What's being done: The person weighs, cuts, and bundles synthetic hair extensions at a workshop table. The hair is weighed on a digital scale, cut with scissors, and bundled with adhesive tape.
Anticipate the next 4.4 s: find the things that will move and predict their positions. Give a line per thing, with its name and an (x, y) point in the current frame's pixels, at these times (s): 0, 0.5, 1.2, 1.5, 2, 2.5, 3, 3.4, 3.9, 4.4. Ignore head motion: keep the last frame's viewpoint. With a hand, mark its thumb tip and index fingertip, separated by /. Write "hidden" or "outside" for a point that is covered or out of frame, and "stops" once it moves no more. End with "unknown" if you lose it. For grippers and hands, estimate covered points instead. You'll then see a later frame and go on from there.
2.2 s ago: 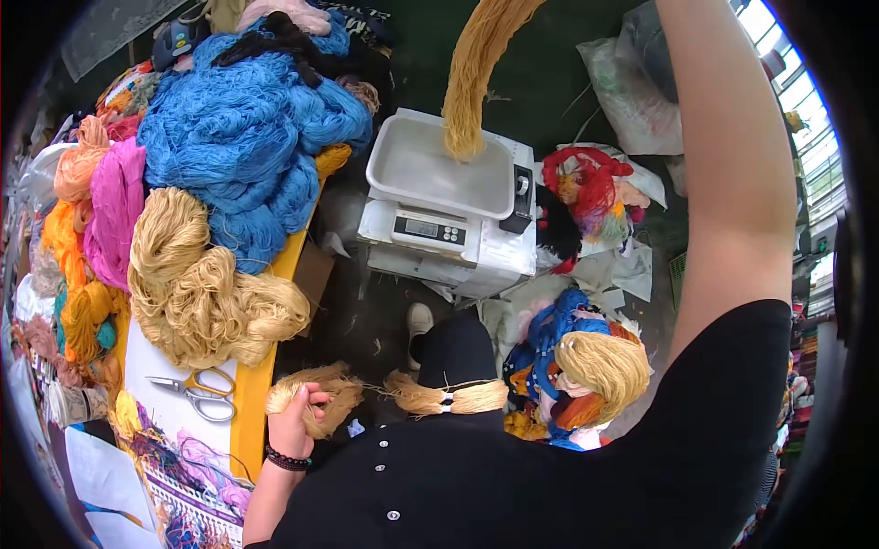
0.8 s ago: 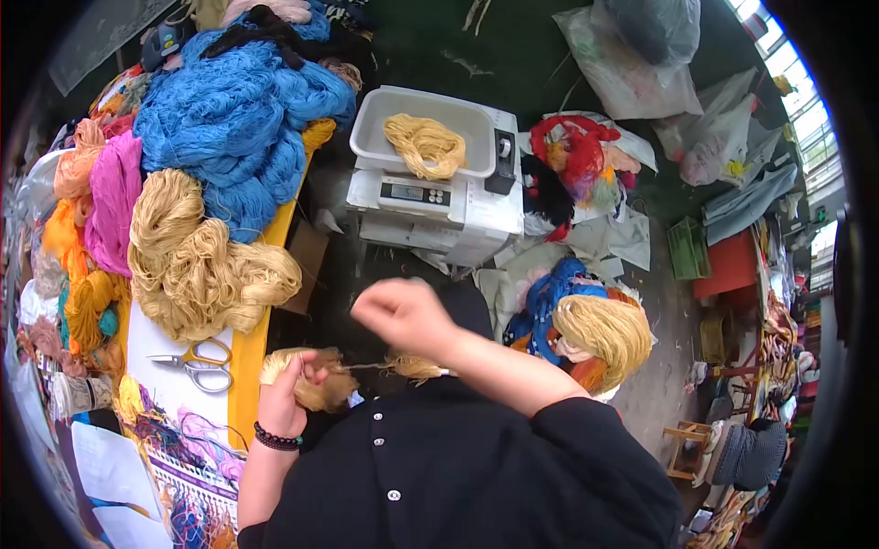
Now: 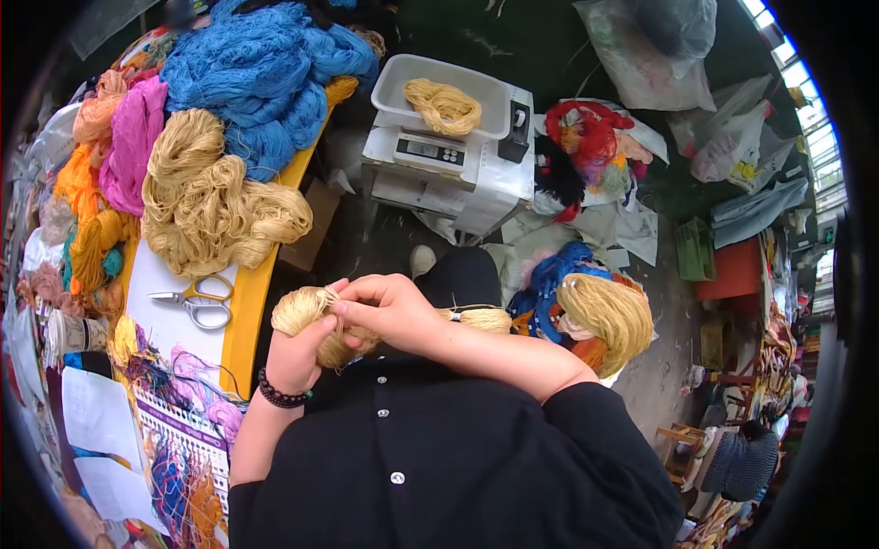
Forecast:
thick blonde hair hank: (313, 318) (312, 314) (328, 312) (329, 322) (361, 323) (327, 337) hidden hidden hidden hidden
thin blonde hair strand: hidden hidden hidden hidden (564, 207) (739, 217) (723, 356) (607, 396) (586, 400) (564, 404)
left hand: (337, 322)/(341, 284) (331, 313)/(335, 278) (355, 314)/(355, 284) (354, 325)/(357, 291) (284, 306)/(293, 309) (293, 301)/(302, 301) (373, 239)/(383, 241) (378, 257)/(387, 262) (356, 289)/(367, 293) (375, 327)/(389, 332)
right hand: (338, 307)/(334, 315) (340, 298)/(338, 308) (347, 309)/(347, 310) (353, 312)/(349, 316) (660, 163)/(645, 172) (808, 194)/(806, 179) (786, 303)/(778, 308) (628, 381)/(619, 387) (596, 391)/(595, 395) (587, 388)/(584, 393)

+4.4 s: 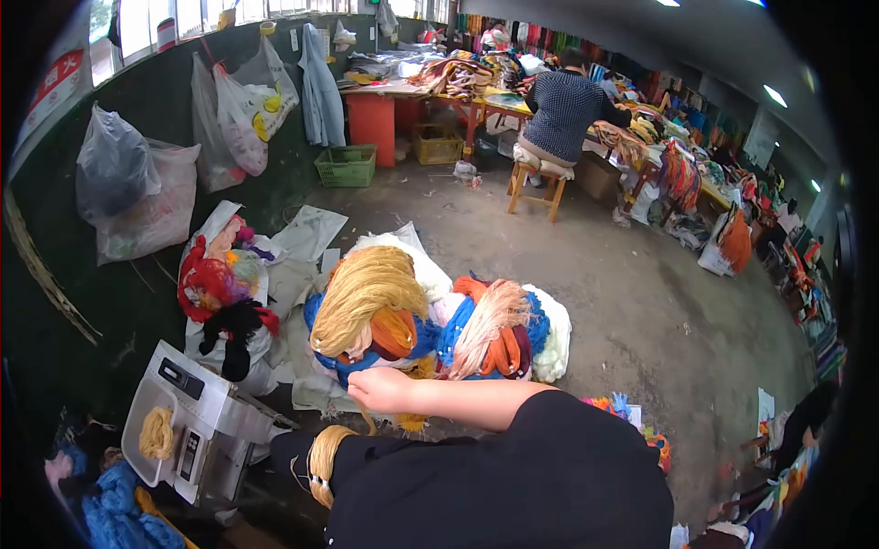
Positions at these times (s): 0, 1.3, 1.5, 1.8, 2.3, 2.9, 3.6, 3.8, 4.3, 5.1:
thin blonde hair strand: (367, 416) hidden hidden (268, 487) (337, 396) (300, 389) (258, 377) (176, 369) (93, 362) (123, 437)
left hand: outside/(288, 544) (259, 333)/(284, 333) (271, 332)/(296, 332) (264, 330)/(290, 330) (295, 377)/(321, 374) (298, 462)/(317, 458) (308, 522)/(321, 519) (300, 536)/(310, 532) outside outside
right hand: (352, 394)/(362, 392) outside outside outside/(268, 529) (268, 349)/(290, 345) (239, 340)/(270, 347) (163, 315)/(183, 312) (99, 267)/(102, 280) unknown

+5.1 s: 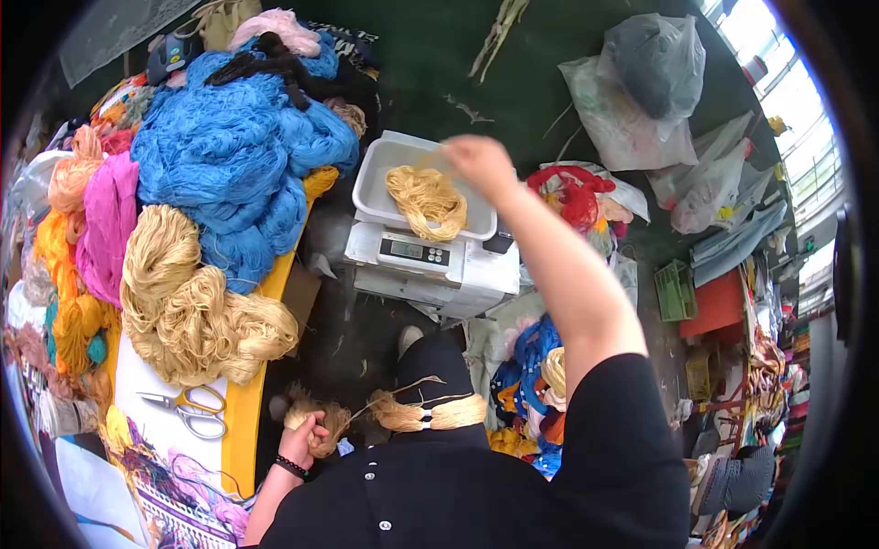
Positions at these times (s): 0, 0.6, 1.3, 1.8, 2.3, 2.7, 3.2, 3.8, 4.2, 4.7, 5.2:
blonde hair bundle: (427, 202) (427, 202) (427, 202) (427, 202) (427, 202) (427, 202) (416, 196) (437, 401) (349, 417) (356, 418) (361, 421)
thick blonde hair hank: (316, 419) (324, 406) (331, 434) (316, 405) (320, 403) (314, 418) (293, 418) (284, 508) (284, 490) (284, 484) (293, 481)
white adhesive label: hidden hidden hidden hidden hidden hidden (427, 187) outside (306, 438) (315, 434) (322, 436)
left hand: (308, 416)/(318, 415) (345, 421)/(348, 389) (324, 423)/(336, 414) (299, 403)/(309, 398) (295, 400)/(305, 395) (285, 404)/(296, 399) (273, 413)/(283, 406) (272, 496)/(300, 502) (301, 474)/(313, 454) (303, 466)/(312, 455) (321, 466)/(326, 457)
right hand: (449, 151)/(448, 152) (356, 410)/(354, 405) (447, 316)/(446, 311) (476, 262)/(476, 260) (479, 261)/(477, 262) (491, 260)/(490, 260) (431, 228)/(428, 183) outside/(397, 528) (336, 488)/(318, 437) (341, 482)/(326, 432) (346, 483)/(330, 435)

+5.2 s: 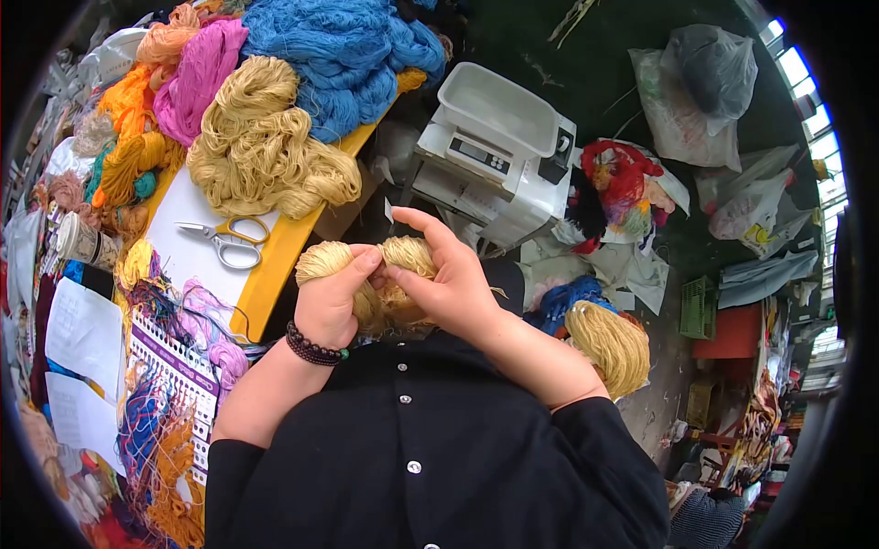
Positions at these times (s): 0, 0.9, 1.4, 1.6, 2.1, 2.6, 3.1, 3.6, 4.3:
blonde hair bundle: (408, 259) (409, 259) (412, 262) (447, 248) (462, 238) (413, 317) (400, 281) (401, 293) (399, 314)
thick blonde hair hank: (332, 270) (342, 275) (337, 276) (277, 275) (254, 321) (353, 289) (353, 276) (354, 272) (336, 301)
white adhesive label: (389, 211) (391, 209) (395, 213) (467, 186) (443, 188) (399, 234) (437, 286) (422, 286) hidden
left hand: (371, 254)/(377, 251) (370, 252)/(377, 255) (341, 247)/(346, 246) (182, 236)/(195, 219) (143, 275)/(161, 236) (403, 338)/(413, 320) (407, 292)/(408, 288) (406, 295)/(401, 302) (401, 301)/(405, 300)
right hand: (392, 273)/(395, 217) (397, 270)/(398, 214) (403, 270)/(406, 215) (471, 242)/(475, 191) (460, 264)/(456, 191) (439, 329)/(418, 233) (451, 300)/(451, 283) (414, 307)/(397, 252) (422, 319)/(426, 281)

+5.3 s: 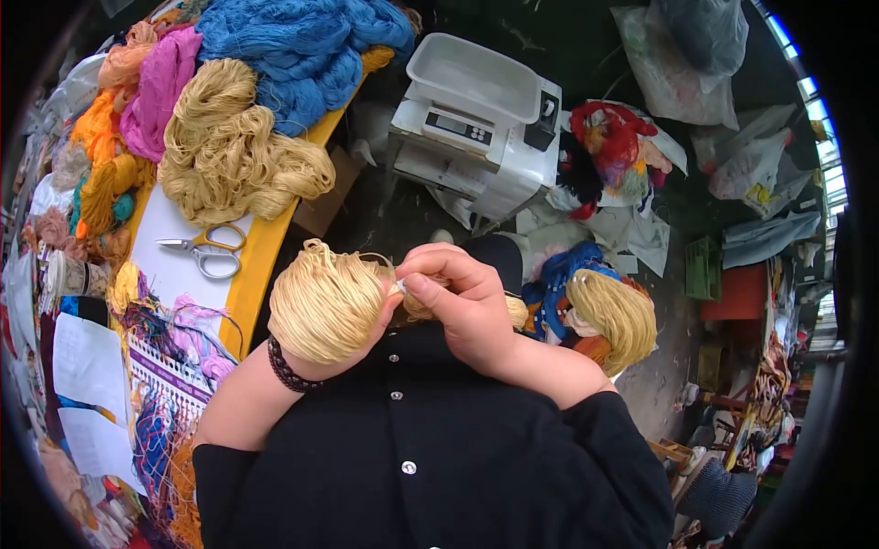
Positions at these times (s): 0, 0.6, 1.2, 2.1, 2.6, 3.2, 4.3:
blonde hair bundle: (398, 291) (399, 265) (412, 250) (407, 250) (399, 223) (393, 257) (464, 306)
thick blonde hair hank: (325, 305) (345, 263) (371, 235) (364, 238) (349, 223) (342, 264) (325, 298)
white adhesive label: (398, 287) (409, 260) (405, 245) (401, 243) (391, 215) (394, 253) hidden
left hand: (398, 301)/(392, 292) (408, 269)/(406, 270) (393, 247)/(392, 251) (389, 245)/(389, 246) (377, 222)/(379, 224) (375, 262)/(380, 261) (291, 243)/(339, 240)
right hand: (412, 283)/(403, 276) (425, 247)/(426, 244) (551, 126)/(555, 132) (545, 136)/(548, 138) (462, 185)/(456, 176) (407, 262)/(406, 229) (495, 299)/(496, 273)

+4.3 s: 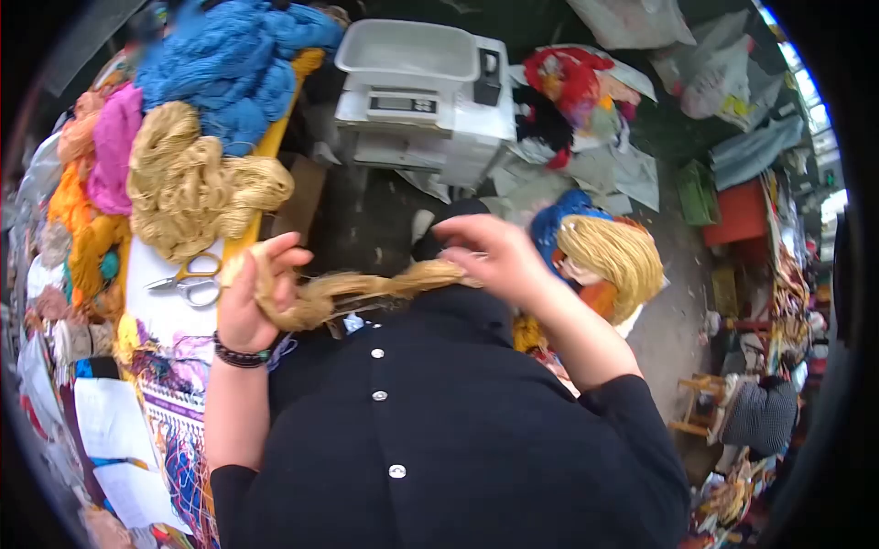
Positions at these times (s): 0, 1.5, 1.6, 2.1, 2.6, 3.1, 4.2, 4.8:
blonde hair bundle: (433, 274) (462, 265) stops
thick blonde hair hank: (286, 295) (263, 256) (263, 251) (281, 220) (308, 205) (298, 211) (271, 230) (180, 291)
long blonde hair hank: hidden hidden hidden (532, 147) (563, 165) (566, 197) (590, 205) (642, 244)
left hand: (241, 251)/(288, 237) (268, 258)/(272, 242) (242, 253)/(263, 250) (113, 275)/(114, 277) (108, 263)/(112, 255) (133, 222)/(155, 198) (137, 224)/(143, 230) (72, 255)/(76, 243)
right hand: (458, 259)/(453, 232) (286, 244)/(272, 241) (298, 222)/(289, 228) (660, 105)/(653, 119) (696, 141)/(693, 148) (688, 155)/(682, 162) (707, 184)/(698, 186) (737, 204)/(740, 210)

